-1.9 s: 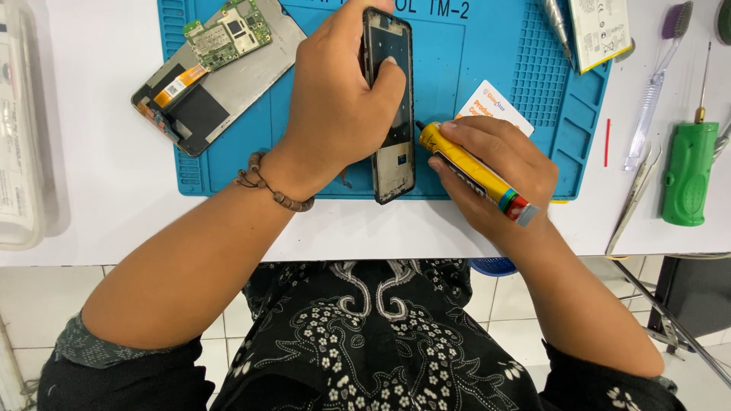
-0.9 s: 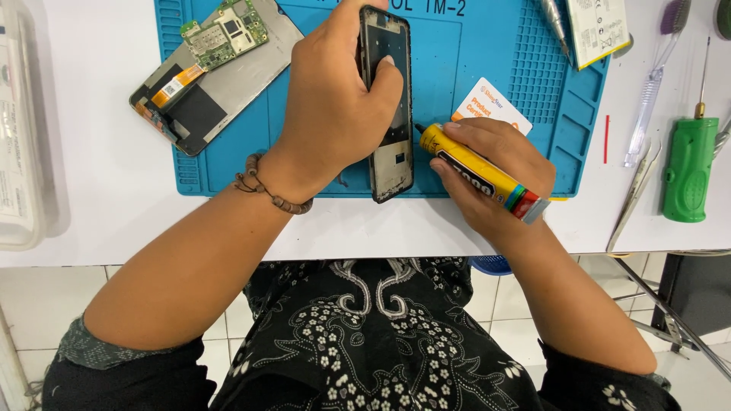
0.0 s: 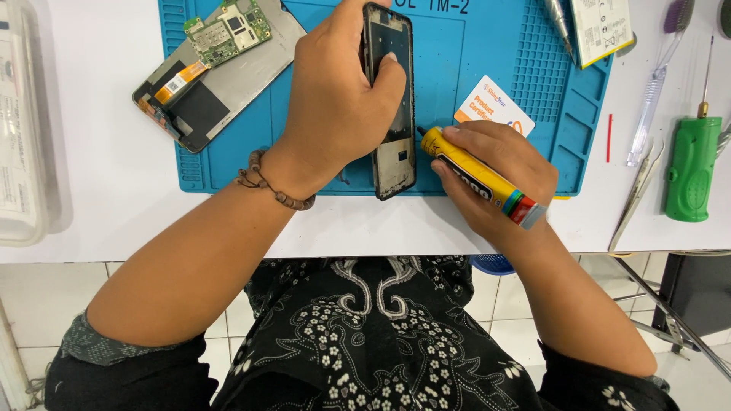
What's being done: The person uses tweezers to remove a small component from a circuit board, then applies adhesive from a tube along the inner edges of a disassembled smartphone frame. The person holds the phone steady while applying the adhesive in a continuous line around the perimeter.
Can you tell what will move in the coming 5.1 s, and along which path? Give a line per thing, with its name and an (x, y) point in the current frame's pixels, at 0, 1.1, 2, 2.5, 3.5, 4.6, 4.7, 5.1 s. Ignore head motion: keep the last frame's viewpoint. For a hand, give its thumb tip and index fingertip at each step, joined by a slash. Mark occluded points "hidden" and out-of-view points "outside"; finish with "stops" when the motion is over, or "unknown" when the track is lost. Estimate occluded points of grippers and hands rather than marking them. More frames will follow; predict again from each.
black and gray smartphone frame: (393, 102) (394, 103) (394, 103) (394, 104) (393, 104) (402, 112) (401, 116) (394, 122)
yellow T-7000 adhesive tube: (481, 176) (478, 195) (478, 214) (478, 224) (483, 233) (558, 197) (558, 197) (570, 199)
left hand: (390, 52)/(392, 17) (391, 51)/(374, 55) (389, 52)/(380, 47) (391, 51)/(377, 53) (392, 52)/(377, 56) (386, 62)/(387, 28) (382, 60)/(386, 33) (368, 89)/outside
right hand: (431, 157)/(447, 137) (433, 178)/(448, 156) (435, 198)/(449, 173) (435, 207)/(450, 183) (436, 215)/(451, 192) (536, 193)/(528, 160) (537, 193)/(529, 159) (543, 191)/(538, 156)

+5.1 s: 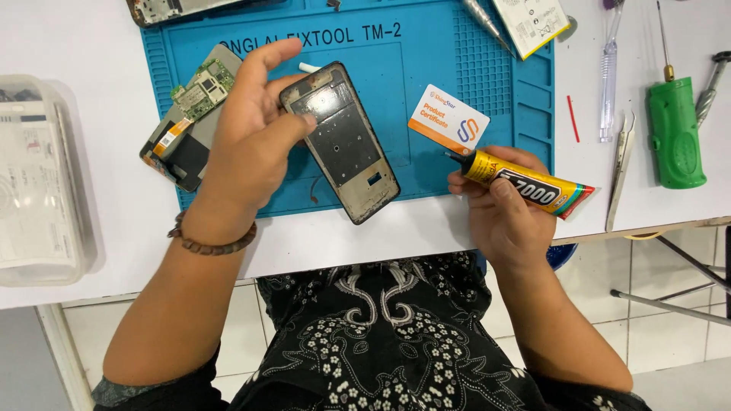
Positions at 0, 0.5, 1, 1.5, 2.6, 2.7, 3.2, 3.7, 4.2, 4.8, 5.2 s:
black and gray smartphone frame: (342, 142) (320, 161) (297, 153) (321, 181) stops
yellow T-7000 adhesive tube: (527, 185) (526, 188) (506, 186) (467, 170) (452, 162) (453, 162) (451, 173) (454, 180) (457, 188) (460, 200) (459, 207)
left hand: (310, 118)/(302, 47) (289, 157)/(280, 75) (265, 185)/(245, 99) (332, 239)/(282, 144) (346, 235)/(288, 144) stops
right hand: (498, 182)/(491, 149) (489, 196)/(496, 163) (459, 196)/(468, 154) (419, 170)/(427, 138) (405, 158)/(416, 130) (406, 157)/(415, 131) (406, 165)/(415, 140) (410, 172)/(417, 148) (415, 180)/(421, 156) (418, 190)/(424, 166) (418, 196)/(424, 173)

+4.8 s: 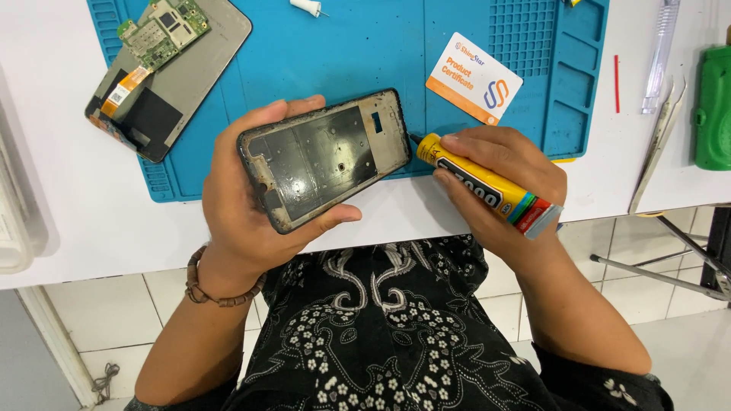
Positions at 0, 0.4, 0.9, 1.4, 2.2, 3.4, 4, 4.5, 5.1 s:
black and gray smartphone frame: (326, 159) (326, 159) (326, 159) (330, 164) (333, 169) (346, 186) (314, 160) (344, 145) (362, 128)
yellow T-7000 adhesive tube: (488, 184) (487, 192) (491, 202) (491, 208) (498, 203) (581, 179) (576, 184) (546, 183) (482, 107)
left hand: (355, 221)/(281, 112) (356, 219)/(283, 111) (357, 217)/(282, 112) (361, 223)/(290, 124) (362, 228)/(296, 137) (327, 200)/(330, 160) (305, 201)/(288, 159) (350, 167)/(292, 52) (367, 133)/(338, 46)
right hand: (437, 169)/(447, 141) (436, 176)/(446, 149) (439, 186)/(450, 158) (440, 194)/(451, 163) (450, 186)/(454, 166) (535, 183)/(548, 150) (520, 192)/(537, 154) (479, 181)/(500, 141) (421, 92)/(437, 57)

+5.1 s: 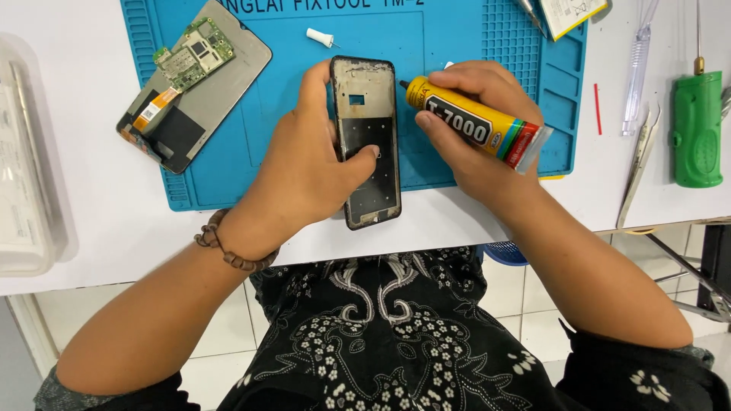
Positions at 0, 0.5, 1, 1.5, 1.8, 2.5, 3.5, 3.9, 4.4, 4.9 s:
yellow T-7000 adhesive tube: (475, 123) (476, 112) (469, 115) (467, 122) (466, 129) (461, 143) (461, 170) (460, 175) (453, 185) (453, 192)
right hand: (421, 110)/(434, 79) (419, 99)/(433, 70) (415, 101)/(431, 76) (417, 103)/(431, 79) (416, 107)/(427, 86) (413, 122)/(426, 100) (414, 149)/(426, 128) (415, 155)/(426, 135) (410, 162)/(417, 141) (410, 171)/(418, 149)

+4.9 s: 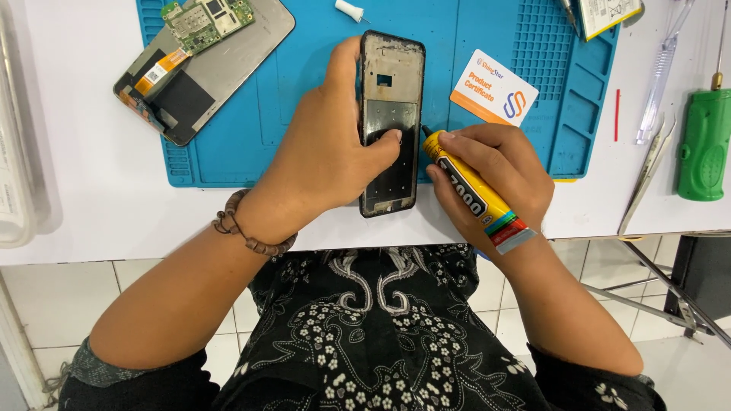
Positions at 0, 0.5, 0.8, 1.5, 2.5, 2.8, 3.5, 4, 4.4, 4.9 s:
yellow T-7000 adhesive tube: (476, 190) (473, 200) (473, 205) (470, 218) (468, 234) (468, 237) (469, 250) (470, 261) (470, 268) (472, 272)
right hand: (431, 163)/(445, 142) (432, 173)/(443, 152) (431, 178)/(442, 157) (429, 191)/(442, 170) (430, 208)/(441, 185) (429, 209)/(440, 187) (429, 222)/(442, 201) (429, 232)/(440, 210) (429, 239)/(440, 218) (428, 244)/(440, 220)

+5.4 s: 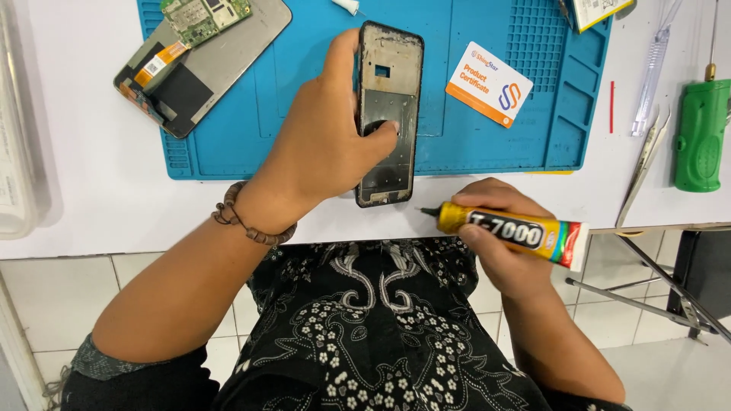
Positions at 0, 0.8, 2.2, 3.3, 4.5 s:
black and gray smartphone frame: (387, 114) (413, 11) (388, 31) stops
yellow T-7000 adhesive tube: (511, 232) (591, 154) (502, 129) (509, 132) (515, 133)
left hand: (397, 119)/(381, 40) (418, 9)/outside (391, 26)/(353, 48) (392, 25)/(356, 45) (393, 24)/(364, 36)
right hand: (461, 225)/(459, 201) (537, 159)/(540, 129) (450, 134)/(470, 105) (460, 122)/(475, 106) (466, 122)/(483, 106)

